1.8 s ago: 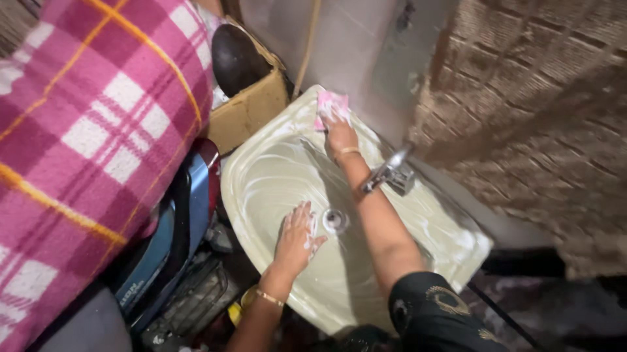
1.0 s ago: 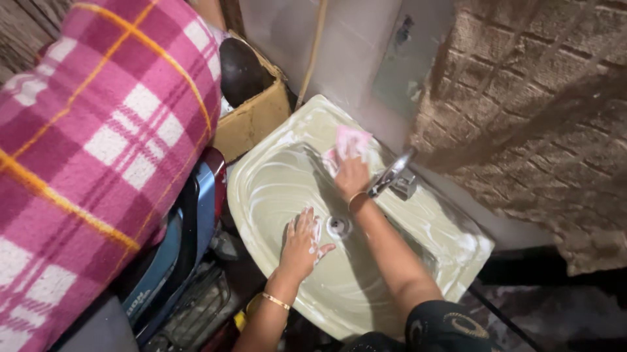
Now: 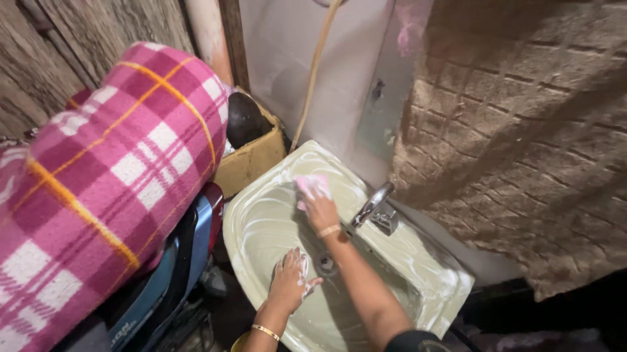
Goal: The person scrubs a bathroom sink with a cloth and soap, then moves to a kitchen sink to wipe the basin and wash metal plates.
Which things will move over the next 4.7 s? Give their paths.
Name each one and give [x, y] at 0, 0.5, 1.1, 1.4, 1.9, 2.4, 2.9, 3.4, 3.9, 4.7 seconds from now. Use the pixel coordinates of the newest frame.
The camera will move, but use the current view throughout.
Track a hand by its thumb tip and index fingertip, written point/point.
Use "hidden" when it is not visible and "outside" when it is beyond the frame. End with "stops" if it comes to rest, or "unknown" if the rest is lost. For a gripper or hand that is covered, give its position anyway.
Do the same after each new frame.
pink soapy cloth: [312, 188] [296, 170] [259, 233] [296, 205] [244, 221] [269, 261] [305, 259] [298, 172] [233, 208] [279, 204]
left hand: [321, 280]/[303, 254] [320, 279]/[301, 254] [315, 260]/[290, 235] [311, 252]/[285, 233] [250, 262]/[231, 245] [256, 257]/[228, 252] [248, 261]/[227, 252] [256, 263]/[225, 252] [245, 264]/[217, 252] [251, 270]/[239, 241]
right hand: [307, 201]/[303, 182] [295, 187]/[291, 172] [262, 257]/[256, 239] [288, 226]/[289, 207] [247, 251]/[241, 229] [273, 285]/[269, 261] [302, 275]/[300, 245] [283, 193]/[291, 174] [224, 231]/[218, 216] [273, 224]/[272, 207]

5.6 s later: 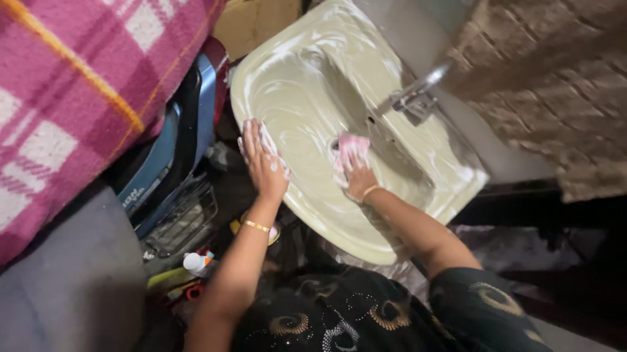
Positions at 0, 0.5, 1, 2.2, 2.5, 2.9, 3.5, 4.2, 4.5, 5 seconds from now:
pink soapy cloth: [352, 150] [335, 207] [359, 237] [336, 234] [264, 119] [367, 250] [234, 102] [275, 189] [242, 115] [363, 233]
left hand: [280, 154]/[260, 124] [284, 157]/[272, 132] [364, 218]/[363, 204] [344, 236]/[346, 224] [276, 134]/[273, 132] [372, 249]/[370, 237] [244, 102]/[226, 95] [283, 191]/[263, 175] [244, 123]/[223, 108] [386, 258]/[360, 245]
right hand: [339, 182]/[343, 159] [341, 231]/[330, 209] [366, 241]/[364, 233] [385, 238]/[384, 239] [373, 240]/[375, 237] [366, 249]/[369, 242] [370, 238]/[373, 235] [355, 240]/[357, 231] [341, 243]/[341, 219] [364, 204]/[352, 195]

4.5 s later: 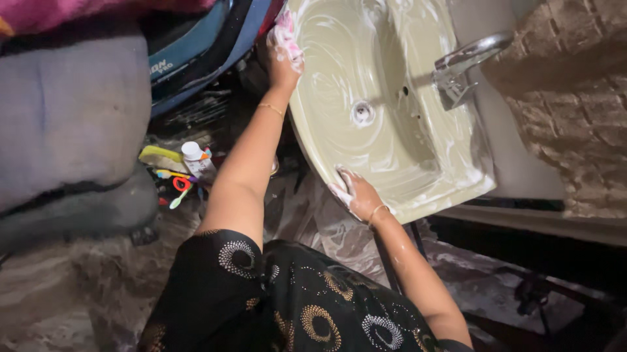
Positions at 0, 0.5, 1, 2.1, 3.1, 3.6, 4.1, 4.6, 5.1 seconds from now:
pink soapy cloth: [287, 32] [355, 186] [291, 84] hidden hidden [283, 30] [290, 44] [326, 153] outside
left hand: [286, 42]/[272, 18] [368, 214]/[351, 184] [295, 186]/[278, 178] [306, 182]/[327, 177] [274, 184]/[295, 166] [310, 156]/[313, 151] [322, 141]/[300, 136] [356, 178]/[325, 164] [306, 87]/[285, 70]
right hand: [332, 187]/[340, 169] [367, 163]/[359, 153] [292, 108]/[287, 74] [306, 168]/[297, 162] [352, 208]/[347, 198] [279, 54]/[272, 28] [286, 66]/[284, 34] [321, 169]/[323, 125] [284, 25]/outside

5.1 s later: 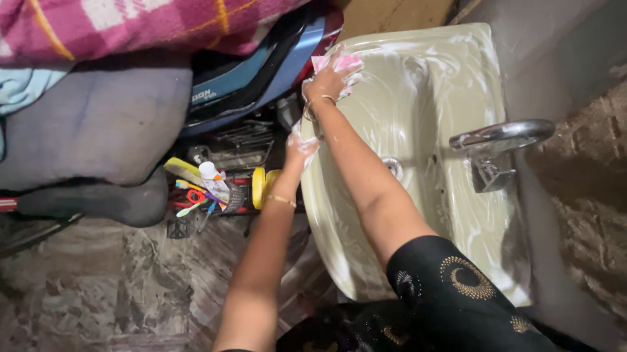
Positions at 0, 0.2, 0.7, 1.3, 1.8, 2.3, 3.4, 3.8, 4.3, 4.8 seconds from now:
pink soapy cloth: [338, 66] [331, 67] [312, 192] [475, 287] [355, 286] [486, 291] [482, 269] [371, 285] [491, 217] [569, 305]
left hand: [320, 141]/[305, 122] [320, 137]/[307, 118] [336, 238]/[308, 222] [384, 330]/[383, 293] [341, 289]/[348, 272] [406, 313]/[431, 307] [415, 310]/[418, 278] [356, 266]/[351, 258] [453, 315]/[467, 286] [430, 311]/[427, 279]
right hand: [308, 84]/[344, 46] [307, 91]/[339, 51] [304, 216]/[318, 173] [448, 299]/[458, 273] [353, 292]/[362, 274] [461, 303]/[475, 290] [463, 282]/[474, 271] [376, 303]/[374, 284] [483, 244]/[494, 219] [555, 322]/[559, 296]

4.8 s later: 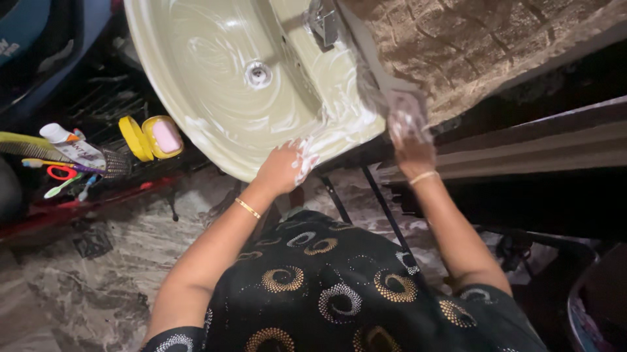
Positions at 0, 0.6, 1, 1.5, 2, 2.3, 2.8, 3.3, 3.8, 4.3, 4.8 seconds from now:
pink soapy cloth: [406, 108] [401, 106] [397, 127] [388, 142] [352, 85] [335, 89] [333, 62] [308, 80] [200, 67] [251, 107] outside
left hand: [314, 160]/[306, 139] [320, 169]/[305, 137] [318, 170]/[303, 137] [313, 172]/[300, 141] [326, 162]/[312, 129] [329, 163]/[316, 141] [317, 150]/[310, 130] [231, 140]/[224, 141] [216, 120]/[180, 96] [200, 113]/[154, 91] [190, 117]/[150, 91]
right hand: [403, 126]/[397, 104] [392, 129]/[385, 115] [395, 144]/[395, 125] [379, 164]/[377, 156] [336, 114]/[341, 79] [325, 124]/[324, 94] [324, 100]/[321, 68] [316, 107]/[303, 85] [200, 103]/[185, 72] [232, 131]/[227, 113] [207, 31]/[204, 1]

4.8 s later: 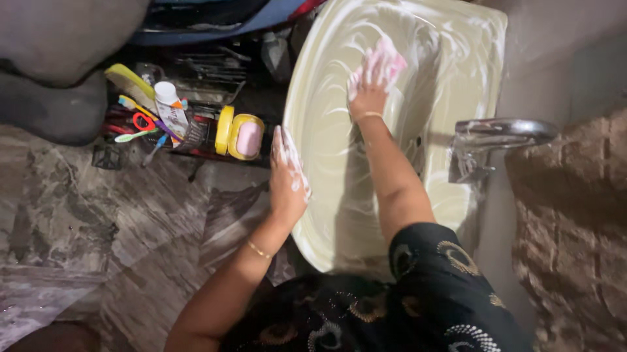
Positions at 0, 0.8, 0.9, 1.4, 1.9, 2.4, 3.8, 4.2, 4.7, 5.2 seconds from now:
pink soapy cloth: [384, 65] [397, 19] [402, 62] [316, 125] [321, 101] [315, 87] [325, 227] [307, 180] [293, 137] [313, 261]
left hand: [299, 172]/[284, 132] [298, 162]/[278, 132] [298, 160]/[279, 132] [299, 166]/[277, 140] [296, 165]/[280, 139] [291, 163]/[280, 140] [268, 189]/[285, 167] [262, 200]/[288, 183] [251, 210]/[298, 207] [250, 210]/[295, 206]
right hand: [352, 84]/[370, 60] [359, 46]/[380, 21] [364, 84]/[384, 59] [308, 135]/[312, 123] [325, 114]/[327, 103] [310, 106]/[318, 98] [325, 238]/[327, 227] [311, 200]/[321, 176] [288, 163]/[290, 122] [303, 272]/[285, 247]

